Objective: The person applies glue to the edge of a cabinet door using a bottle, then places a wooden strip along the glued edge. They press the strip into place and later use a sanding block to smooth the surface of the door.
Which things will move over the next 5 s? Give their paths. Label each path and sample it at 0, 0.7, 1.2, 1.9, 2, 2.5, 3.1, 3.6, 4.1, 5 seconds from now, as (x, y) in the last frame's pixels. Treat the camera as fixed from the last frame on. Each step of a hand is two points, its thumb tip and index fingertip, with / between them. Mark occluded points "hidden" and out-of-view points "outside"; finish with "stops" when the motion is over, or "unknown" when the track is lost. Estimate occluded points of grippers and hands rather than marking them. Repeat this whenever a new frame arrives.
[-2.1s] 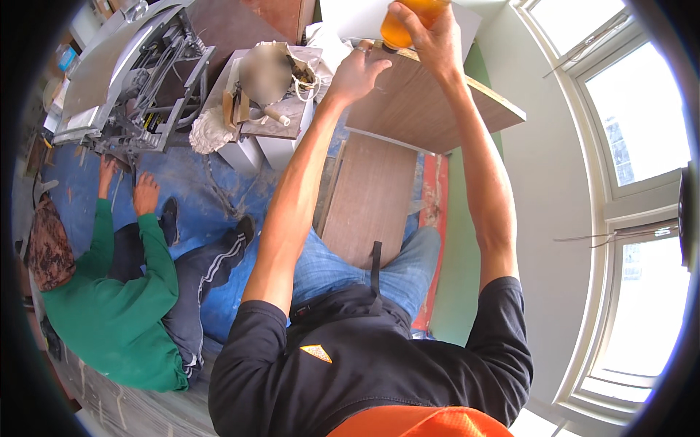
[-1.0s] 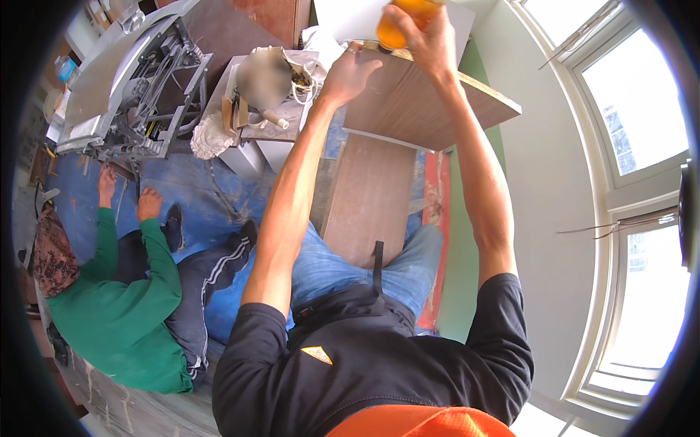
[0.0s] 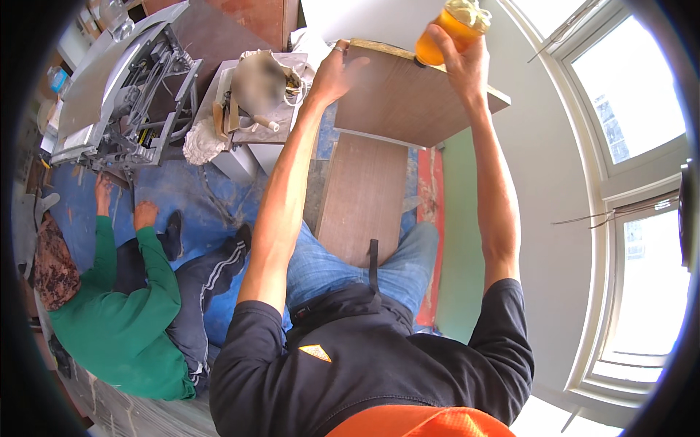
orange glue bottle with black cap: (450, 33) (467, 42) (480, 47) (459, 35) (433, 25) (455, 33) (442, 33) (542, 136) (569, 207) (617, 248)
left hand: (367, 61)/(352, 48) (365, 59)/(350, 47) (366, 59)/(355, 48) (366, 60)/(353, 49) (364, 61)/(350, 50) (366, 60)/(352, 48) (366, 60)/(352, 49) (363, 63)/(351, 52) (357, 77)/(348, 67) (335, 76)/(328, 67)
right hand: (430, 30)/(446, 18) (450, 36)/(460, 27) (467, 38)/(477, 30) (447, 26)/(456, 18) (419, 16)/(431, 8) (437, 23)/(446, 15) (424, 27)/(437, 17) (561, 137)/(547, 125) (582, 222)/(581, 204) (611, 267)/(628, 243)

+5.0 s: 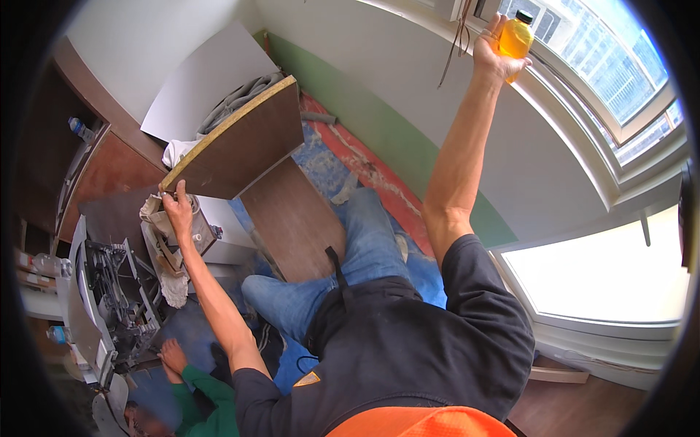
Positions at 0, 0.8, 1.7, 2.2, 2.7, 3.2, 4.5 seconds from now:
brown and white cabinet door: (241, 142) (242, 153) (229, 165) (231, 161) (238, 161) (237, 161) (234, 173)
left hand: (181, 180)/(175, 178) (193, 186)/(182, 183) (204, 188)/(193, 185) (207, 193)/(191, 191) (205, 197)/(192, 196) (205, 198)/(192, 197) (210, 205)/(198, 204)
right hand: (534, 61)/(522, 25) (434, 58)/(425, 50) (266, 234)/(267, 229) (276, 186)/(277, 182) (253, 183)/(244, 163) (241, 182)/(233, 164) (242, 170)/(229, 160)

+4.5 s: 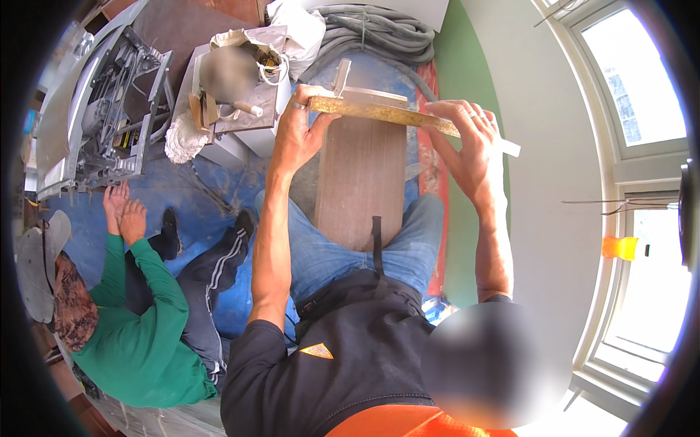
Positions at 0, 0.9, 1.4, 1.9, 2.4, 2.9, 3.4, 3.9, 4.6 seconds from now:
left hand: (337, 111)/(327, 98) (340, 110)/(327, 94) (340, 111)/(326, 96) (326, 110)/(318, 95) (317, 106)/(310, 90) (314, 105)/(307, 90) (312, 104)/(307, 90) (319, 108)/(312, 93) (322, 111)/(314, 96)
right hand: (429, 130)/(431, 109) (426, 125)/(427, 119) (458, 127)/(460, 121) (537, 183)/(537, 180) (537, 202)/(536, 199) (522, 217)/(524, 209) (526, 223)/(527, 219) (462, 184)/(459, 173) (403, 183)/(397, 172)

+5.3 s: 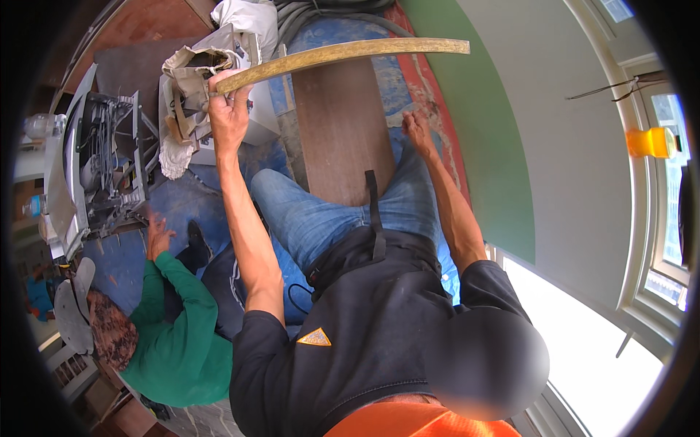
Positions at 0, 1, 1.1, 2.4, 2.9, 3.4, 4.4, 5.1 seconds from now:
orange glue bottle with black cap: (651, 143) (651, 143) (651, 143) (651, 143) (653, 136) (647, 95) outside outside
brown and white cabinet door: (340, 51) (339, 57) (339, 58) (335, 56) (335, 53) (341, 50) (323, 23) (322, 23)
left hand: (249, 83)/(238, 74) (251, 87)/(239, 76) (252, 87)/(239, 76) (237, 86)/(230, 76) (241, 80)/(234, 69) (255, 72)/(244, 63) (258, 19)/(241, 14) (258, 19)/(244, 17)
right hand: (405, 112)/(405, 124) (424, 108)/(418, 123) (423, 109)/(417, 123) (608, 151)/(598, 112) (648, 166)/(660, 134) (663, 117)/(652, 82) outside outside

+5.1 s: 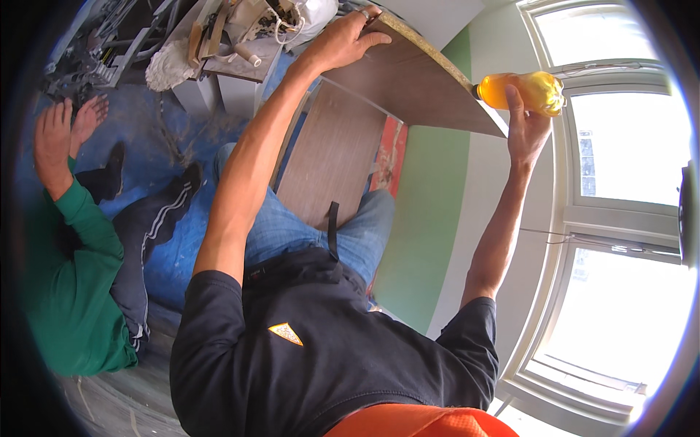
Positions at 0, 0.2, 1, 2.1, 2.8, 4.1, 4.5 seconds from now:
orange glue bottle with black cap: (520, 93) (510, 73) (520, 79) (485, 34) (507, 64) (505, 58) (517, 70)
left hand: (386, 36)/(373, 19) (386, 36)/(374, 19) (387, 37)/(376, 14) (384, 32)/(371, 8) (384, 30)/(370, 6) (387, 29)/(375, 6) (384, 29)/(368, 1)
right hand: (506, 83)/(514, 77) (494, 71)/(505, 63) (509, 73)/(512, 66) (473, 32)/(480, 26) (500, 64)/(506, 59) (493, 60)/(502, 53) (507, 67)/(514, 62)

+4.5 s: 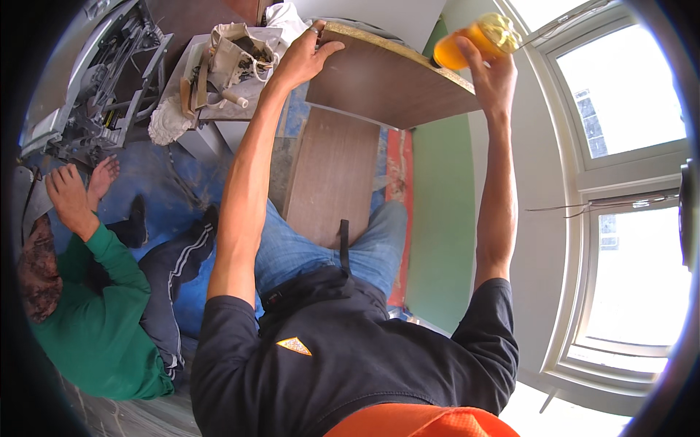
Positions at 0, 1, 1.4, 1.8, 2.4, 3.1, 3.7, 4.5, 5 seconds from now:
orange glue bottle with black cap: (475, 44) (519, 77) (515, 75) (527, 88) (532, 102) (554, 191) (594, 246) (589, 255) (589, 255)
brown and white cabinet door: (387, 81) (388, 81) (391, 83) (387, 84) (387, 85) (384, 91) (379, 91) (389, 114) (357, 167)
left hand: (342, 45)/(322, 24) (340, 43)/(328, 25) (338, 42)/(326, 29) (336, 42)/(322, 27) (337, 43)/(323, 27) (321, 54)/(318, 43) (306, 59)/(301, 47) (317, 91)/(314, 77) (289, 185)/(292, 176)
right hand: (462, 44)/(472, 37) (505, 68)/(513, 65) (501, 69)/(512, 64) (516, 81)/(526, 80) (525, 95)/(530, 93) (567, 214)/(559, 188) (585, 263)/(598, 243) (465, 173)/(441, 162) (429, 181)/(412, 184)

